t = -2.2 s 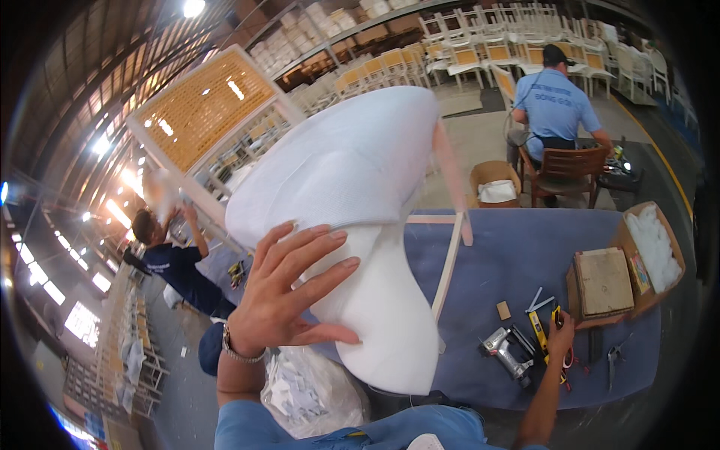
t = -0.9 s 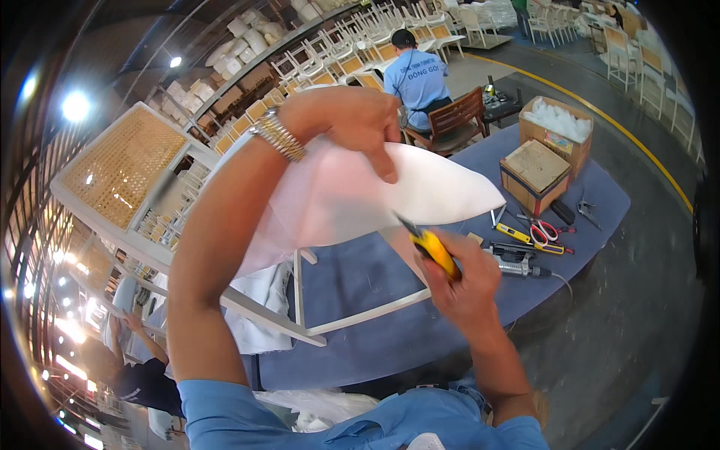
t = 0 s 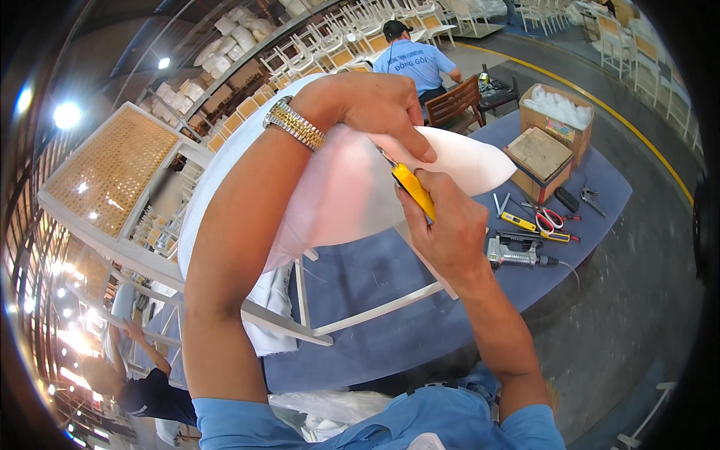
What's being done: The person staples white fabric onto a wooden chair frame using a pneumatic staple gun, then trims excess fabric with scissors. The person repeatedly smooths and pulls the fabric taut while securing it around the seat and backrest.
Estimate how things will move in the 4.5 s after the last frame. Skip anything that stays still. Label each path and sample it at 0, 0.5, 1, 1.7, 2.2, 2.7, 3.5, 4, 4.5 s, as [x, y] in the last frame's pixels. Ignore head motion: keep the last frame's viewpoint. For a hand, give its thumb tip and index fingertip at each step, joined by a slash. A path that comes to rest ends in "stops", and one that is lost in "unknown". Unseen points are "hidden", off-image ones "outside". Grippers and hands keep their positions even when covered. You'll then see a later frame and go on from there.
wooden chair with cane back and white fabric seat: [281, 186] [281, 186] [281, 186] [275, 176] [277, 190] [277, 190] [277, 190] [285, 180] [293, 170]
yellow utility knife: [412, 189] [431, 222] [509, 230] [398, 148] [403, 156] [467, 232] [528, 230] stops
white padding scrap: hidden hidden hidden hidden hidden [416, 236] [466, 337] [415, 422] [313, 442]
left hand: [432, 159]/[396, 146] [432, 157]/[397, 146] [424, 57]/[407, 80] [386, 190]/[334, 228] [384, 197]/[353, 227] [391, 202]/[365, 234] [468, 335]/[458, 335] [414, 411]/[416, 413] [348, 433]/[344, 445]
right hand: [400, 191]/[419, 179] [425, 226]/[441, 220] [496, 229]/[501, 228] [396, 175]/[389, 167] [407, 182]/[396, 171] [472, 237]/[468, 230] [417, 105]/[399, 102] unknown

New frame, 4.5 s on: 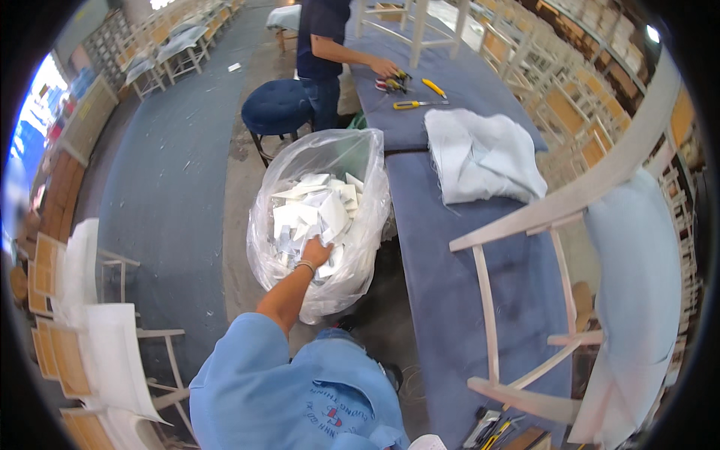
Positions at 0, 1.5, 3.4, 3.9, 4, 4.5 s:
wooden chair with cane back and white fabric seat: [630, 281] [633, 304] [643, 217] [674, 294] [674, 277] [678, 263]
yellow and blue screwdriver: hidden hidden outside outside outside [668, 332]
left hand: [333, 245]/[316, 234] [404, 301]/[409, 292] [634, 171]/[655, 144] [693, 275]/[696, 247] unknown

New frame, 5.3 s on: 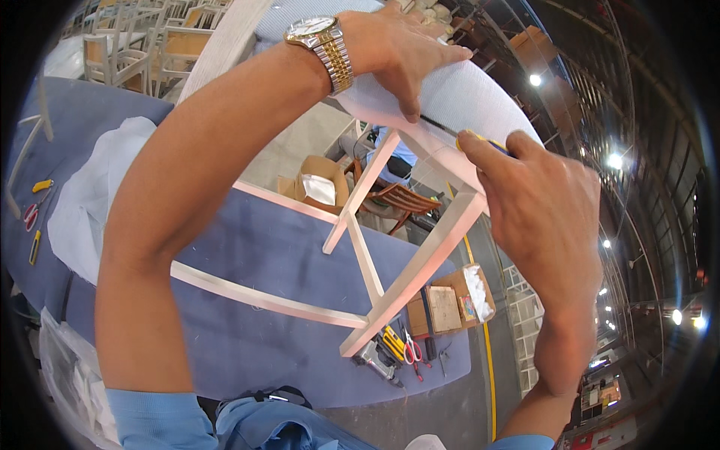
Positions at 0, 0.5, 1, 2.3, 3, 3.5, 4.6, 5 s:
wooden chair with cane back and white fabric seat: [394, 101] [394, 101] [394, 101] [394, 101] [394, 101] [418, 112] [403, 244] [374, 212]
yellow and blue screwdriver: [467, 138] [496, 150] [483, 150] [479, 151] [486, 162] [494, 191] [412, 352] [412, 352]
left hand: [405, 107]/[462, 51] [399, 105]/[477, 61] [403, 103]/[479, 64] [401, 103]/[478, 66] [411, 116]/[476, 60] [405, 120]/[492, 81] [338, 317]/[453, 298] [298, 318]/[451, 297]
right hand: [497, 178]/[478, 145] [527, 176]/[505, 151] [512, 180]/[497, 152] [499, 173]/[497, 144] [506, 189]/[498, 158] [516, 216]/[502, 189] [392, 362]/[398, 355] [420, 387]/[433, 367]

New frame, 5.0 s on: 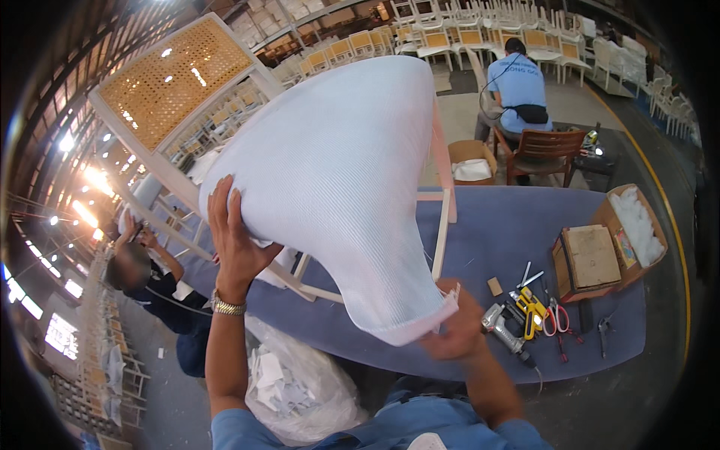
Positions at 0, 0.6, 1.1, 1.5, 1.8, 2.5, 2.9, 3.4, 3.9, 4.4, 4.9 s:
wooden chair with cane back and white fabric seat: [326, 163] [316, 166] [316, 173] [318, 173] [328, 163] [315, 152] stops
left hand: [278, 233]/[239, 185] [284, 232]/[240, 185] [287, 231]/[245, 187] [292, 238]/[258, 189] [277, 244]/[249, 195] [228, 141]/[240, 136] [272, 187]/[292, 147] [280, 140]/[288, 119] [356, 196]/[357, 151] [346, 193]/[359, 183] [334, 149]/[343, 109]
right hand: [413, 321]/[420, 294] [390, 275]/[404, 253] [456, 316]/[477, 261] [402, 240]/[424, 217] [436, 250]/[445, 219] [360, 271]/[361, 233] [361, 262]/[324, 249] [357, 250]/[313, 251] [350, 252]/[311, 258] [341, 252]/[316, 263] [340, 258]/[325, 256]

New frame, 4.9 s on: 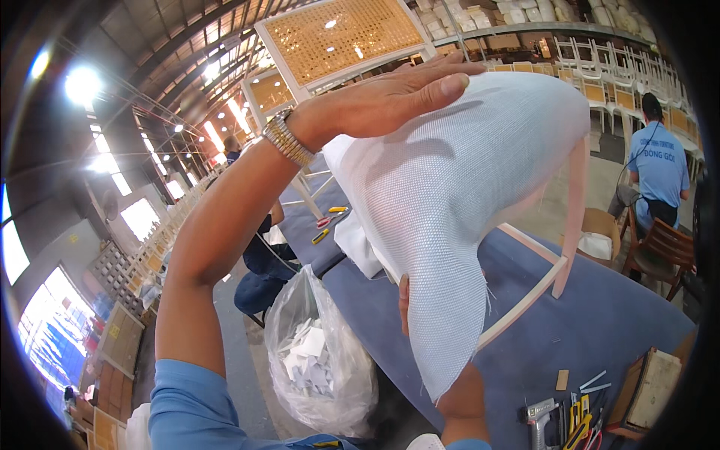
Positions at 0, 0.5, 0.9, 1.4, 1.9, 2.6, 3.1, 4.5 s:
left hand: [475, 133]/[494, 103] [499, 263]/[515, 171] [481, 187]/[514, 164] [368, 232]/[364, 216] [418, 259]/[356, 211] [446, 236]/[364, 211] [450, 235]/[366, 209] unknown
right hand: [436, 272]/[421, 263] [431, 269]/[414, 260] [434, 268]/[417, 257] [440, 275]/[427, 261] [448, 283]/[453, 265] [531, 319]/[526, 290] [489, 298]/[493, 269] [539, 318]/[533, 332]

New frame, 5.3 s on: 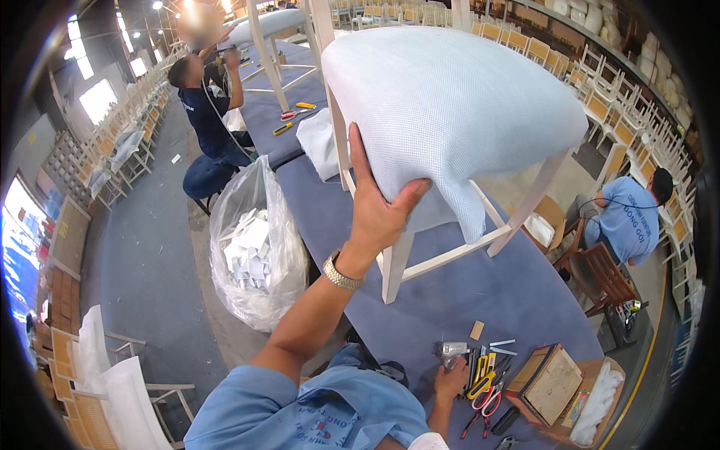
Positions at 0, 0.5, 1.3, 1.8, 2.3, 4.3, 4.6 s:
silver pneumatic staple gun: [452, 355] [453, 337] [498, 298] [477, 272] [427, 336] [440, 290] [440, 290]
left hand: [425, 182]/[345, 122] [438, 180]/[359, 123] [442, 181]/[357, 123] [442, 183]/[359, 124] [435, 180]/[364, 128] [400, 151]/[452, 118] [409, 144]/[455, 114]
right hand: [441, 369]/[457, 358] [446, 351]/[463, 337] [509, 266]/[509, 251] [481, 281]/[485, 234] [414, 339]/[436, 324] [327, 226]/[371, 215] [366, 217]/[410, 204]

